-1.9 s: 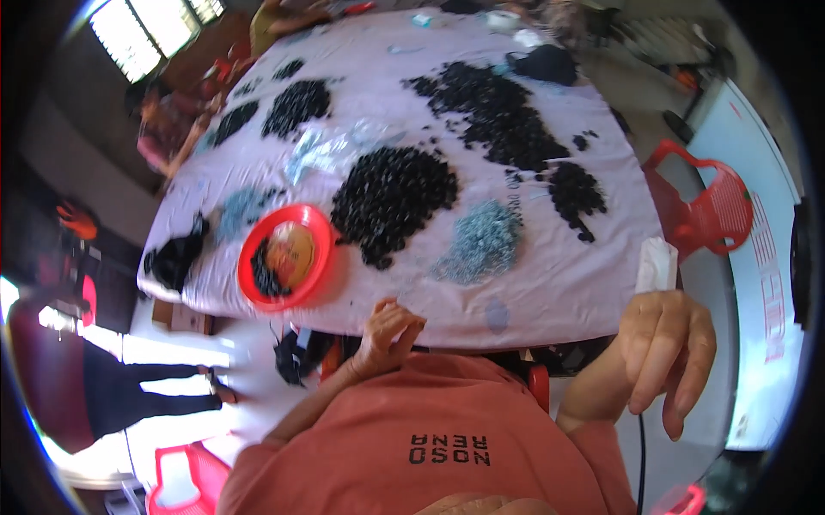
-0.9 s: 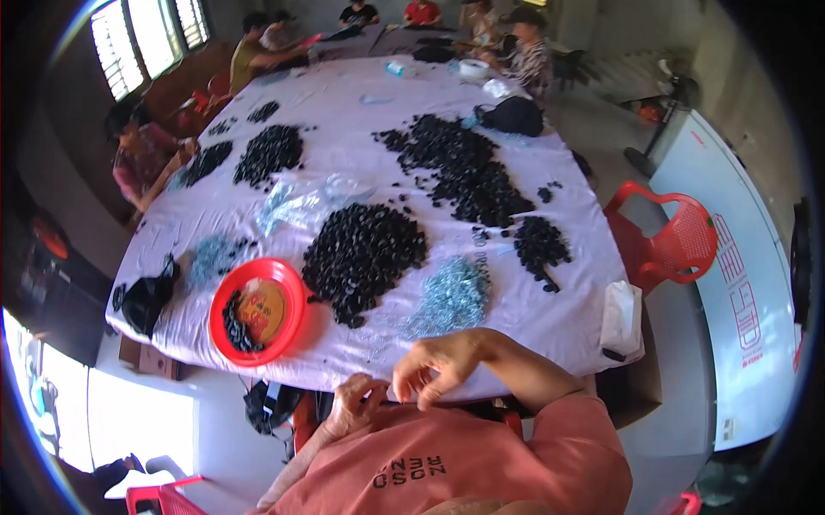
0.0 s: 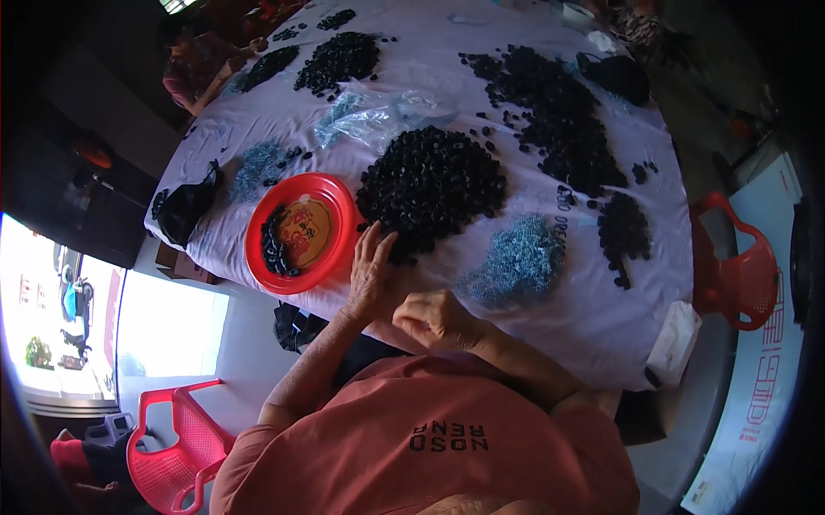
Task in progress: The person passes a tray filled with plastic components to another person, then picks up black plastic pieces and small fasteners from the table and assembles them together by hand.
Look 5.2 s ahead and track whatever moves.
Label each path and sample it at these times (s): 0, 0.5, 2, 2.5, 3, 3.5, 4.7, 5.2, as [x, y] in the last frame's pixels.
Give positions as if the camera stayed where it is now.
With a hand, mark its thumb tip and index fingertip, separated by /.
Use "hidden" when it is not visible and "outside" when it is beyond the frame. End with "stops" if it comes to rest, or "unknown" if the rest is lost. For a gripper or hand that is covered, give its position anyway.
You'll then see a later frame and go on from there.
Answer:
left hand: [402, 269]/[395, 233] [429, 241]/[402, 194] [404, 216]/[407, 195] [399, 203]/[378, 182] [417, 199]/[404, 178] [421, 205]/[411, 185] [410, 211]/[404, 198] [414, 215]/[408, 196]
right hand: [401, 320]/[401, 320] [450, 229]/[450, 220] [463, 223]/[474, 199] [464, 226]/[472, 197] [468, 224]/[478, 195] [546, 149]/[537, 142] [510, 71]/[520, 61] [500, 97]/[511, 88]

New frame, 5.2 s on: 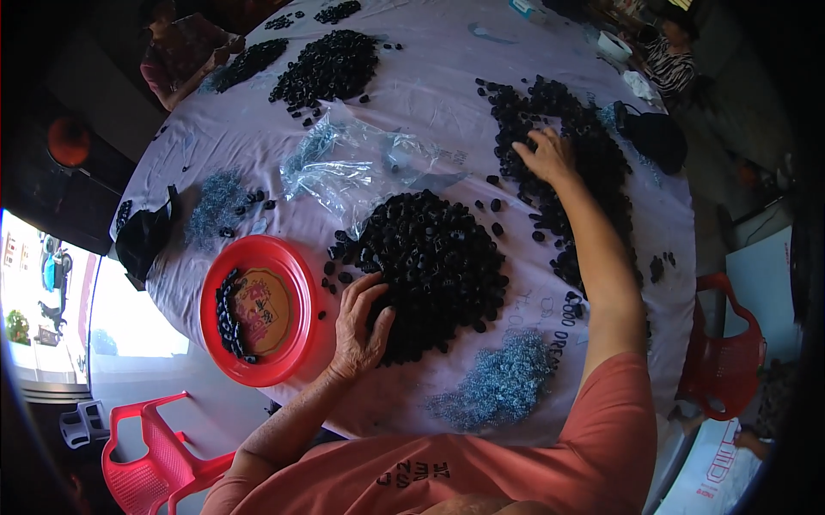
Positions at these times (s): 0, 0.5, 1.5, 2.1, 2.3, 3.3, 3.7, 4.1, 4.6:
left hand: [389, 311]/[384, 287] [385, 311]/[383, 290] [380, 294]/[384, 281] [383, 290]/[385, 278] [383, 291]/[385, 279] [384, 288]/[386, 274] [380, 287]/[378, 267] [388, 286]/[379, 262] [387, 285]/[366, 252]
right hand: [515, 145]/[530, 133] [489, 132]/[495, 123] [493, 182]/[488, 176] [444, 242]/[437, 224] [455, 200]/[453, 181] [427, 231]/[428, 213] [515, 227]/[503, 218] [475, 257]/[486, 225] [424, 259]/[436, 230]

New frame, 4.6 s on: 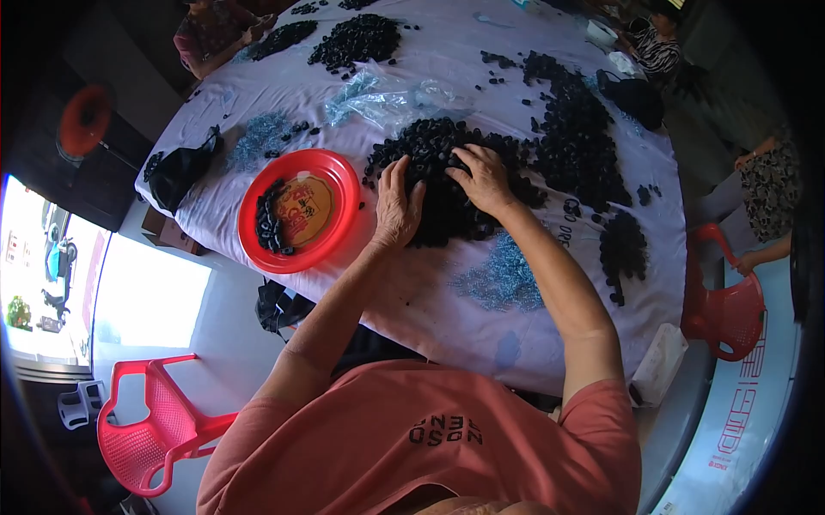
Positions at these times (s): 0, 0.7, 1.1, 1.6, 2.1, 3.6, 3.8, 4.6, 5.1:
left hand: [421, 184]/[404, 156] [412, 183]/[404, 164] [412, 180]/[406, 162] [421, 186]/[407, 164] [451, 215]/[421, 164] [415, 247]/[418, 240] [423, 246]/[426, 239] [442, 240]/[445, 229] [418, 230]/[421, 224]
right hand: [449, 170]/[458, 149] [513, 154]/[532, 153] [509, 135]/[505, 131] [447, 229]/[445, 218] [505, 200]/[493, 193] [467, 218]/[465, 218] [467, 221]/[465, 220] [477, 223]/[471, 213] [466, 234]/[462, 218]

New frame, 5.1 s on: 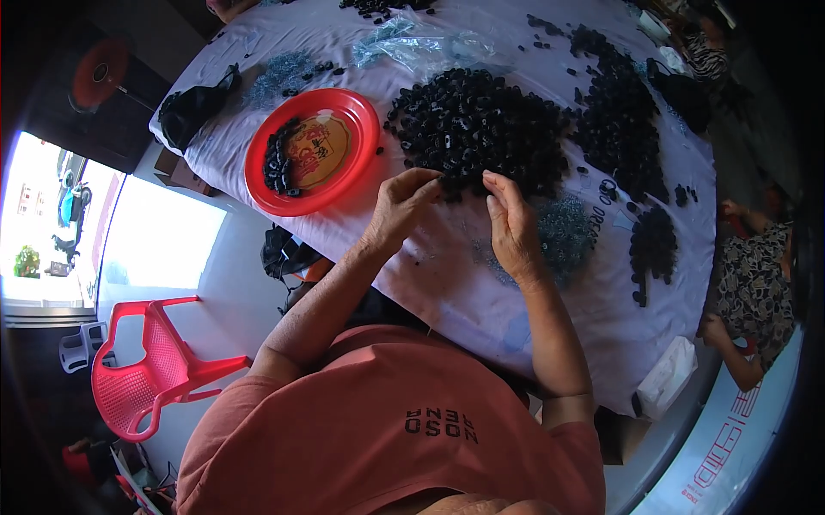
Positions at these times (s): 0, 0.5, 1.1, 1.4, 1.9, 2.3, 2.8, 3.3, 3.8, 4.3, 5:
small black plastic piece: hidden [470, 194] [498, 186] [500, 192] [530, 188] [594, 182] [616, 195] [604, 199] stops
left hand: [437, 185]/[441, 178] [462, 204]/[463, 192] [432, 191]/[435, 186] [436, 202]/[442, 193] [427, 198]/[435, 187] [428, 199]/[436, 190] [429, 201]/[438, 191] [430, 201]/[437, 191] [457, 234]/[470, 223] [487, 276]/[500, 241] [540, 290]/[549, 214]
right hand: [490, 195]/[488, 177] [481, 201]/[471, 184] [496, 191]/[492, 179] [504, 194]/[498, 183] [532, 193]/[526, 181] [594, 189]/[593, 175] [619, 203]/[617, 189] [606, 206]/[606, 196] [596, 207]/[596, 196] stops

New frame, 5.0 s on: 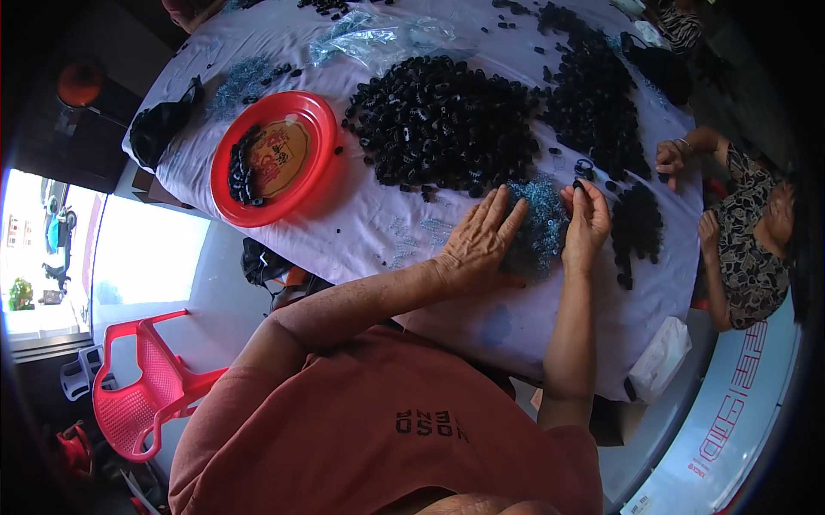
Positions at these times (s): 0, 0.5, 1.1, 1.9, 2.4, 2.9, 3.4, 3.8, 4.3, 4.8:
small black plastic piece: [576, 184] [587, 176] [596, 182] [572, 166] [496, 194] [517, 189] [520, 194] [519, 194] [522, 193] [526, 188]
left hand: [518, 279]/[521, 200] [534, 266]/[541, 191] [479, 217]/[483, 171] [471, 264]/[479, 205] [421, 245]/[432, 212] [443, 229]/[459, 216] [429, 265]/[435, 266] [447, 225]/[453, 216] [468, 229]/[482, 211] [491, 218]/[506, 195]
right hand: [578, 190]/[577, 179] [589, 182]/[587, 171] [596, 188]/[596, 178] [573, 175]/[572, 161] [500, 200]/[496, 189] [518, 196]/[515, 183] [519, 203]/[521, 188] [519, 202]/[520, 186] [522, 201]/[522, 187] [525, 198]/[527, 184]

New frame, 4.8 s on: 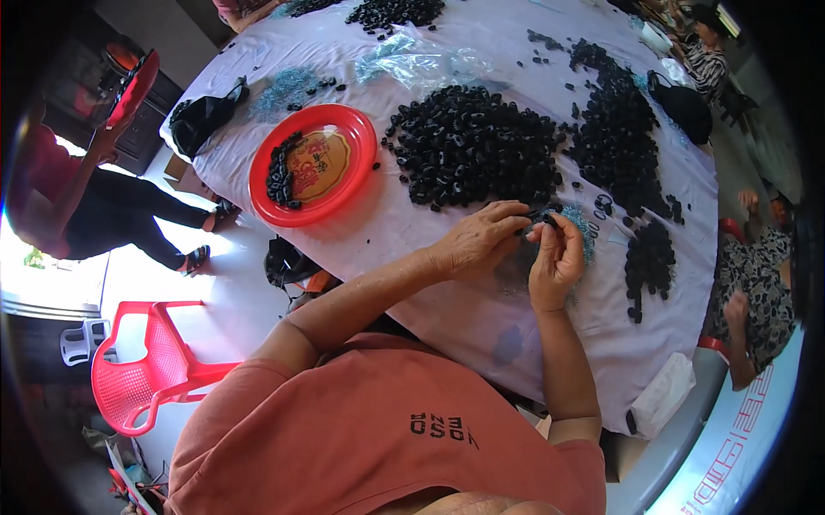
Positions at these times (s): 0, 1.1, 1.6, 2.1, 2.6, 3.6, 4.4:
small black plastic piece: [547, 219] [550, 216] [551, 210] [526, 206] [541, 207] [531, 210] [501, 218]
left hand: [512, 245]/[528, 224] [491, 218]/[499, 213] [490, 224]/[497, 218] [494, 228]/[501, 225] [488, 223]/[495, 217] [474, 225]/[483, 217] [452, 212]/[461, 202]
right hand: [545, 228]/[548, 215] [552, 224]/[551, 211] [550, 216]/[550, 204] [534, 209]/[533, 198] [544, 213]/[544, 201] [534, 216]/[533, 203] [502, 226]/[502, 213]

